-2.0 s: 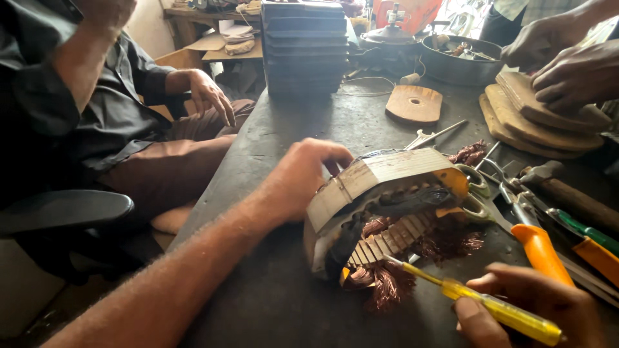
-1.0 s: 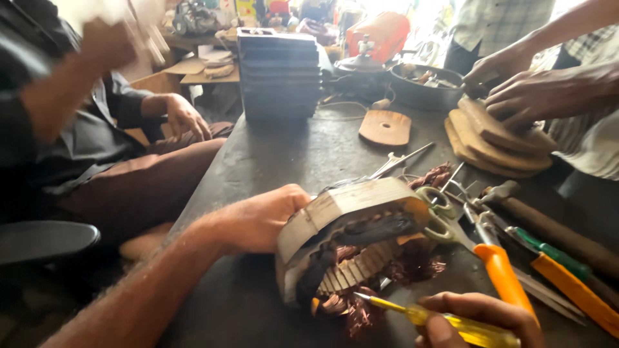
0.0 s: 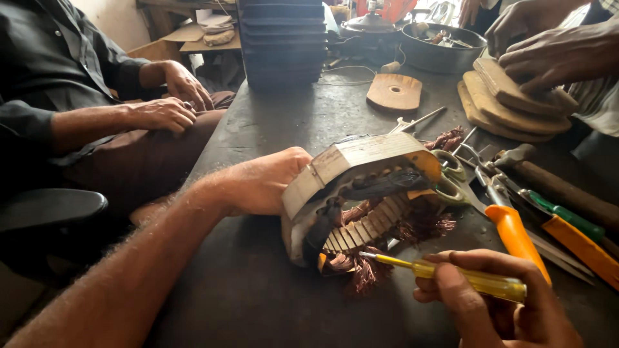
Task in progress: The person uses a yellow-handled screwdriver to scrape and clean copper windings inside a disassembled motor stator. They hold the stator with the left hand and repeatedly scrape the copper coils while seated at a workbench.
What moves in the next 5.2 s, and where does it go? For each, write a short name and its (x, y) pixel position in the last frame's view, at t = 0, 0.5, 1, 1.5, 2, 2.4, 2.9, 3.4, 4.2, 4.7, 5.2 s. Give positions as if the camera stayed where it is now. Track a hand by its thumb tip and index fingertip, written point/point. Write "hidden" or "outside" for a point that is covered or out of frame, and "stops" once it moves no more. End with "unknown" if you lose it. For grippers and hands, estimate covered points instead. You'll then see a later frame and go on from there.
yellow-handled screwdriver: (445, 275) (438, 276) (433, 270) (424, 261) (428, 267) (424, 269) (430, 271) (432, 272) stops
left hand: (322, 220)/(329, 216) (326, 211)/(327, 211) (335, 223)/(352, 212) (318, 221)/(340, 172) (332, 182)/(343, 168) (336, 195)/(350, 149) (334, 178)/(351, 154) (326, 170)/(322, 167) (321, 194)/(329, 190) (329, 189)/(340, 182) (330, 198)/(346, 191)
right hand: (453, 270)/(465, 258) (451, 269)/(459, 261) (444, 269)/(453, 266) (433, 268)/(445, 266) (431, 264)/(451, 262) (422, 268)/(440, 263) (436, 269)/(450, 264) (438, 270)/(453, 267) (443, 272)/(457, 269) stops

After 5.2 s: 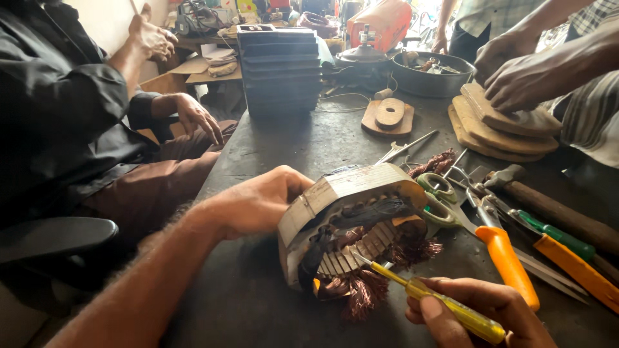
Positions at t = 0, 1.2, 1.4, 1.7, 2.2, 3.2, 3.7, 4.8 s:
yellow-handled screwdriver: (428, 298) (426, 298) (427, 297) (428, 296) (426, 296) (455, 296) (447, 293) (441, 295)
left hand: (323, 227)/(338, 219) (322, 182)/(331, 205) (324, 185)/(332, 204) (334, 211)/(343, 190) (328, 194)/(334, 155) (325, 231)/(335, 230) (320, 248)/(336, 238) (322, 250)/(334, 242)
right hand: (436, 297)/(448, 291) (432, 298)/(442, 291) (436, 301)/(444, 292) (434, 300)/(444, 292) (432, 298)/(450, 290) (463, 283)/(465, 277) (455, 284)/(468, 279) (449, 284)/(463, 280)

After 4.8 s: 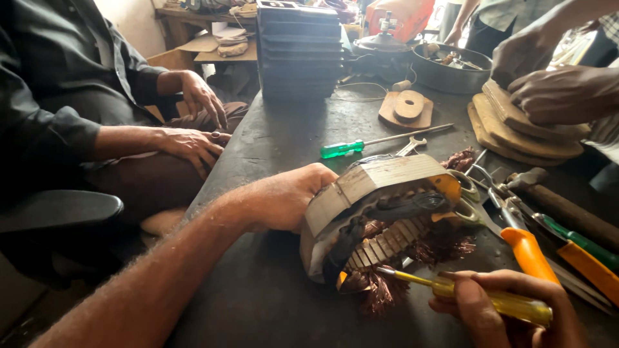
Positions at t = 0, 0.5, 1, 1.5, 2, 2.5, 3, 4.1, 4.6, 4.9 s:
yellow-handled screwdriver: (464, 295) (461, 295) (460, 294) (462, 292) (451, 290) (444, 289) (443, 286) (447, 290) (442, 286) (444, 283)
left hand: (345, 239)/(358, 232) (344, 237)/(360, 231) (345, 240)/(359, 233) (343, 238)/(357, 231) (343, 236)/(359, 232) (353, 239)/(370, 231) (347, 232)/(372, 223) (356, 149)/(355, 167) (341, 170)/(352, 177) (339, 225)/(354, 217)
right hand: (475, 284)/(489, 281) (471, 289)/(483, 284) (482, 281)/(487, 279) (482, 282)/(491, 278) (462, 284)/(467, 281) (468, 282)/(459, 278) (471, 289)/(454, 277) (474, 286)/(470, 282) (475, 284)/(458, 274) (476, 283)/(459, 275)

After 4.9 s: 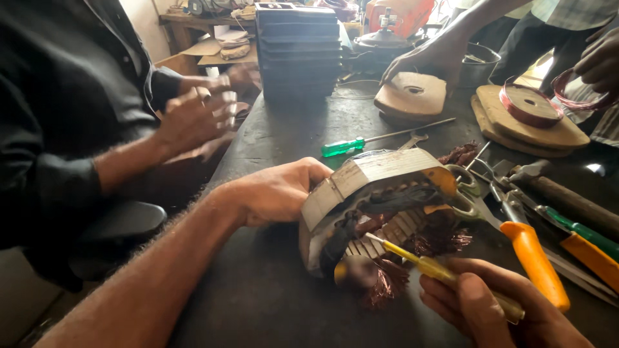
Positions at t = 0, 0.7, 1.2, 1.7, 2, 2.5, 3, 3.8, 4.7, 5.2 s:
yellow-handled screwdriver: (445, 276) (464, 281) (464, 290) (464, 295) (458, 294) (453, 290) (451, 283) (444, 286) (461, 294) (444, 283)
left hand: (338, 221)/(353, 213) (340, 226)/(356, 226) (344, 209)/(359, 217) (341, 151)/(353, 197) (335, 127)/(320, 177) (298, 102)/(309, 131) (338, 227)/(349, 221) (339, 216)/(365, 193) (348, 236)/(368, 227) (346, 235)/(372, 229)
right hand: (477, 275)/(460, 268) (488, 275)/(484, 271) (484, 282)/(490, 272) (484, 283)/(493, 273) (477, 285)/(485, 274) (479, 281)/(478, 272) (476, 281)/(474, 277) (467, 284)/(467, 275) (461, 293)/(477, 282) (447, 290)/(456, 277)

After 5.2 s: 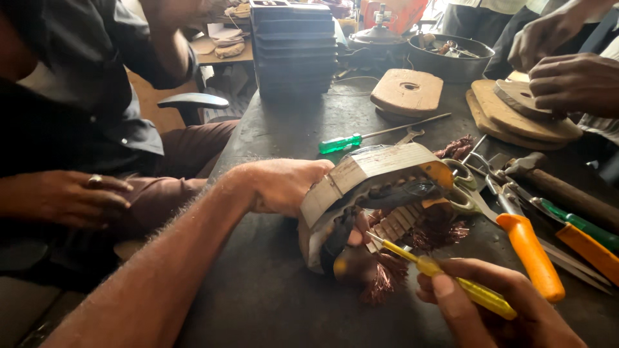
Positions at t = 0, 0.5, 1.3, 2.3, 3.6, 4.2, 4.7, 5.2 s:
yellow-handled screwdriver: (442, 275) (459, 287) (453, 288) (451, 284) (456, 288) (447, 277) (442, 280) (432, 278)
left hand: (344, 229)/(370, 223) (342, 190)/(357, 183) (336, 149)/(330, 175) (336, 194)/(352, 197) (340, 174)/(341, 178) (344, 175)/(357, 189) (340, 207)/(349, 204) (335, 222)/(342, 220)
right hand: (445, 282)/(454, 269) (465, 285)/(478, 273) (455, 279)/(474, 270) (465, 275)/(468, 267) (462, 290)/(471, 283) (453, 284)/(463, 275) (443, 286)/(457, 275) (434, 281)/(440, 270)

